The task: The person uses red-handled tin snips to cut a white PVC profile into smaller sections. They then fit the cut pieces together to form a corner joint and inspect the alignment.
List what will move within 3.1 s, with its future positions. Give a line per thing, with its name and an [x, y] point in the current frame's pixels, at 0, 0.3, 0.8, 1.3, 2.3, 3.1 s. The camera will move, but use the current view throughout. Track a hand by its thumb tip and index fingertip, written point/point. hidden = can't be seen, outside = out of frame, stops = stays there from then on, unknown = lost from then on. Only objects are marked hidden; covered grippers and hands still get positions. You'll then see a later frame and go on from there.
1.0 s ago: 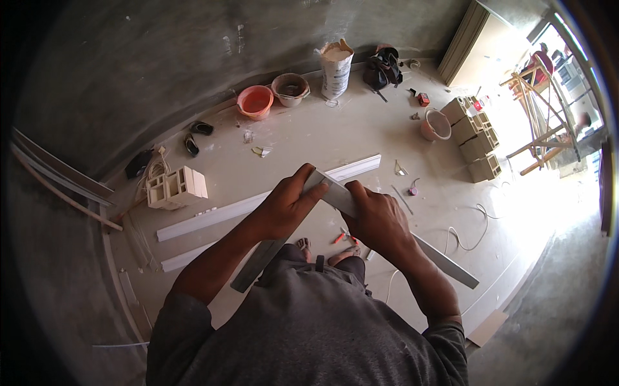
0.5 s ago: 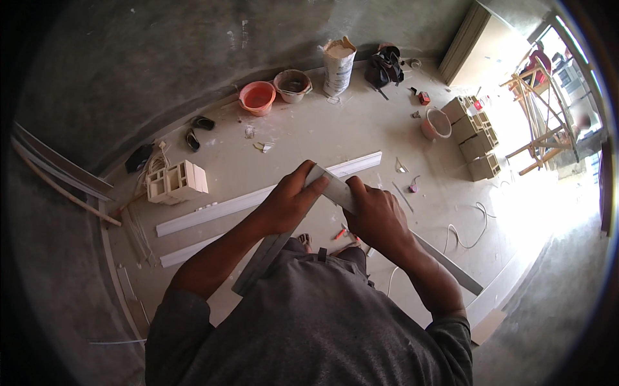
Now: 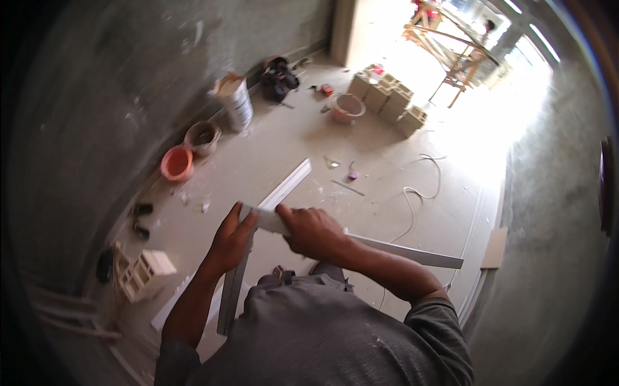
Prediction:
L-shaped grey profile: [273, 222] [290, 216] [320, 221] [339, 222] [260, 336] [219, 349]
left hand: [252, 212]/[253, 217] [273, 204]/[273, 209] [285, 199]/[284, 208] [299, 203]/[297, 208] [234, 364]/[237, 354] outside
right hand: [288, 235]/[286, 218] [304, 229]/[305, 214] [334, 236]/[335, 211] [384, 235]/[387, 228] [335, 289]/[334, 263] [288, 343]/[295, 325]

